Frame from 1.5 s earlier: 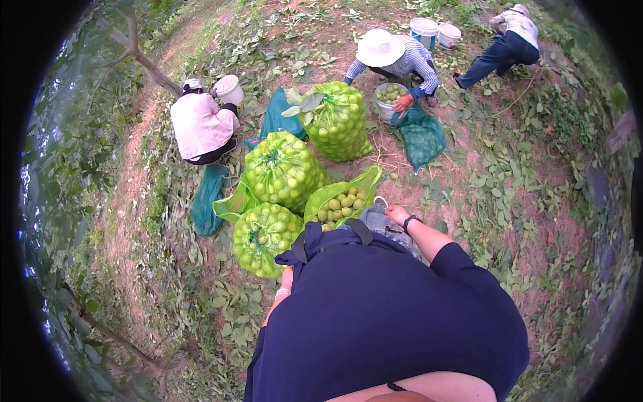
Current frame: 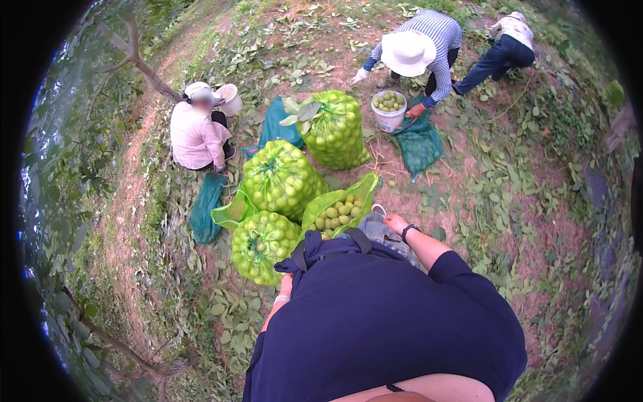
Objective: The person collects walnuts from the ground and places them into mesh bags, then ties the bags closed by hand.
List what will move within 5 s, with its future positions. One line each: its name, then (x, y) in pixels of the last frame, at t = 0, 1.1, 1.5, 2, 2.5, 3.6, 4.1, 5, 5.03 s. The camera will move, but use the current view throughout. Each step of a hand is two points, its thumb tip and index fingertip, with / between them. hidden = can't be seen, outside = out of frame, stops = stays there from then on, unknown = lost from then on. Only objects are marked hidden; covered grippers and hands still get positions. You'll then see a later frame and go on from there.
green mesh bag of walnuts: (337, 211) (337, 211) (339, 215) (336, 215) (340, 219) (345, 222) (333, 225) stops
left hand: (298, 273)/(294, 273) (309, 235)/(297, 224) (322, 215)/(318, 210) (318, 198)/(316, 204) (320, 193)/(322, 197) (328, 192)/(330, 199) (322, 187)/(325, 192) (314, 239)/(314, 233) (313, 240)/(314, 234)
right hand: (383, 222)/(383, 223) (359, 235)/(363, 243) (350, 227)/(351, 232) (346, 230)/(352, 225) (387, 251)/(387, 244) (399, 243)/(401, 241) (387, 238)/(390, 235) (392, 233)/(398, 229) (394, 231)/(399, 228)

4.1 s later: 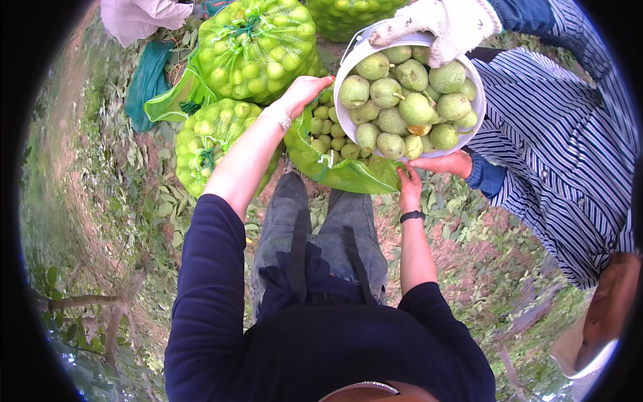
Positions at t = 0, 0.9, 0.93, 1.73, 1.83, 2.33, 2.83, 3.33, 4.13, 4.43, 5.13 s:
green mesh bag of walnuts: (337, 141) (331, 133) (331, 134) (329, 138) (326, 136) (331, 134) (327, 135) (321, 133) (317, 134) (319, 137) (326, 143)
left hand: (332, 78)/(332, 83) (302, 155)/(302, 144) (301, 155)/(302, 145) (304, 137)/(305, 141) (305, 136)/(306, 137) (304, 124)/(308, 126) (300, 125)/(306, 127) (300, 126)/(304, 127) (295, 133)/(300, 137) (294, 137)/(300, 141) (288, 144)/(294, 144)
right hand: (400, 169)/(402, 163) (408, 164)/(413, 158) (411, 163)/(415, 157) (420, 152)/(419, 146) (420, 151)/(419, 144) (417, 148)/(417, 137) (429, 152)/(425, 147) (429, 153)/(426, 148) (427, 152)/(425, 147) (427, 157)/(426, 152) (420, 173)/(417, 168)

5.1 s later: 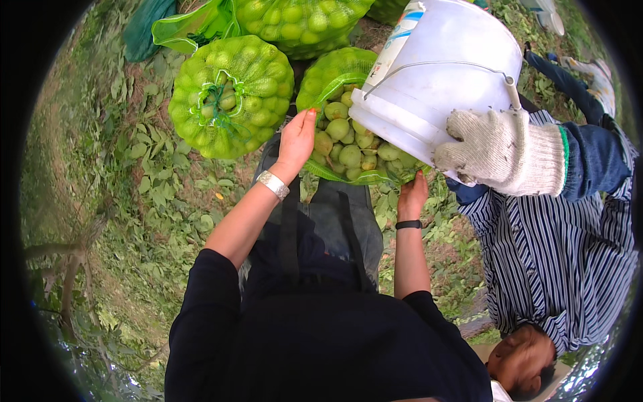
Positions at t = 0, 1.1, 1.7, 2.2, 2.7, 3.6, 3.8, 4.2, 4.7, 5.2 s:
green mesh bag of walnuts: (347, 121) (344, 116) (340, 111) (353, 113) (360, 112) (362, 103) (364, 112) stops
left hand: (313, 112)/(315, 113) (310, 117)/(307, 120) (299, 109)/(298, 112) (303, 116)/(295, 112) (303, 150)/(294, 152) (338, 168)/(329, 176) (302, 167)/(290, 158) (223, 122)/(212, 102) (220, 131)/(205, 110) (219, 128)/(209, 110)
right hand: (420, 172)/(418, 167) (430, 155)/(424, 148) (433, 155)/(431, 147) (415, 146)/(424, 139) (441, 126)/(439, 130) (446, 120)/(440, 126) (455, 150)/(451, 145) (335, 171)/(334, 167) (297, 119)/(299, 115) (286, 155)/(286, 149)

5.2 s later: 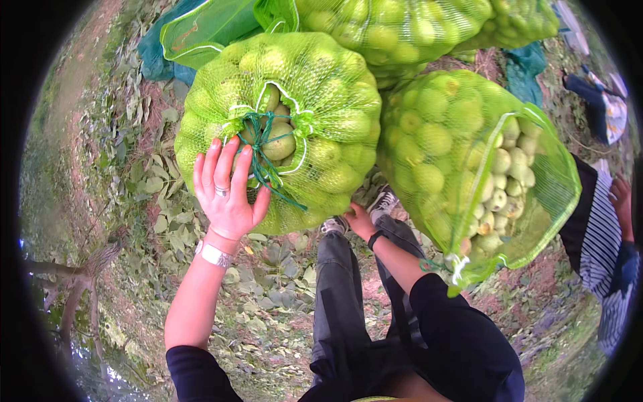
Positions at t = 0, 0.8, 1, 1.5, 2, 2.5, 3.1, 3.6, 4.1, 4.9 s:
green mesh bag of walnuts: (472, 171) (466, 163) (462, 168) (479, 162) (505, 170) (492, 173) (470, 167) (469, 167) (446, 157) (459, 160)
left hand: (265, 177)/(249, 141) (430, 219)/(406, 192) (433, 209)/(421, 211) (497, 218)/(497, 225) (543, 241)/(536, 225) (546, 270)/(554, 238) (454, 259)/(452, 243) (505, 139)/(507, 108) (496, 151)/(483, 144) (536, 191)/(538, 162)
right hand: (347, 213)/(346, 205) (556, 239)/(567, 221) (566, 173)/(564, 162) (547, 199)/(540, 196) (537, 313)/(531, 303) (583, 272)/(577, 263) (585, 192)/(579, 183) (529, 229)/(520, 226) (469, 219)/(466, 217) (486, 213)/(481, 217)

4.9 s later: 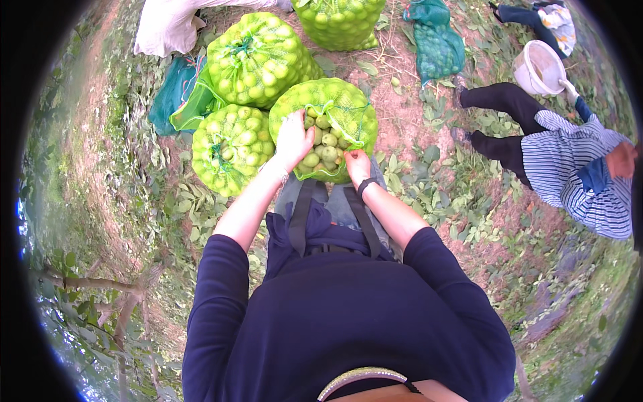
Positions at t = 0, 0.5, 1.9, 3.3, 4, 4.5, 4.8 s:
left hand: (313, 127)/(305, 115) (343, 132)/(340, 132) (352, 121)/(352, 121) (346, 126)/(347, 123) (344, 127)/(342, 124) (342, 132)/(337, 131) (335, 138)/(332, 136)
right hand: (346, 151)/(349, 154) (362, 117)/(363, 106) (369, 121)/(371, 119) (353, 125)/(352, 128) (351, 133)/(349, 131) (352, 126)/(351, 123) (364, 135)/(363, 122)

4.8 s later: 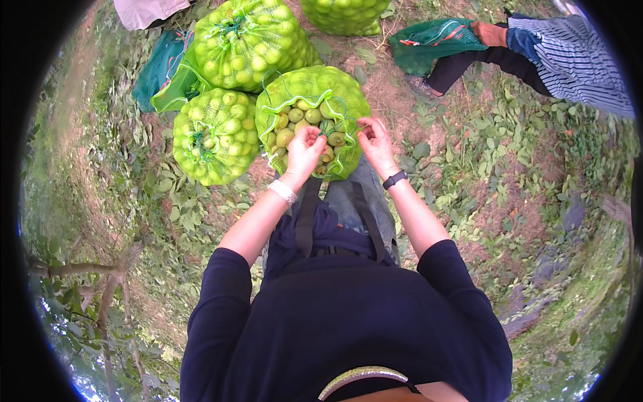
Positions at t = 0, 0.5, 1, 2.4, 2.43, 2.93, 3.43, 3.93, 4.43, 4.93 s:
green mesh bag of walnuts: (311, 123) (308, 128) (306, 133) (301, 138) (301, 138) (296, 137) (301, 135) (308, 131) stops
left hand: (325, 137)/(322, 134) (280, 156)/(269, 144) (273, 154)/(271, 152) (338, 172)/(337, 166) (338, 174)/(336, 171) (342, 188)/(337, 177) (315, 133)/(313, 130) (327, 107)/(324, 106) (304, 111)/(294, 98) (293, 98)/(292, 99)
right hand: (356, 135)/(357, 121) (366, 124)/(357, 128) (398, 121)/(379, 121) (305, 175)/(313, 184) (306, 175)/(314, 185) (334, 139)/(338, 159) (355, 102)/(343, 114) (317, 118)/(310, 117) (315, 100)/(311, 112) (327, 95)/(313, 103)

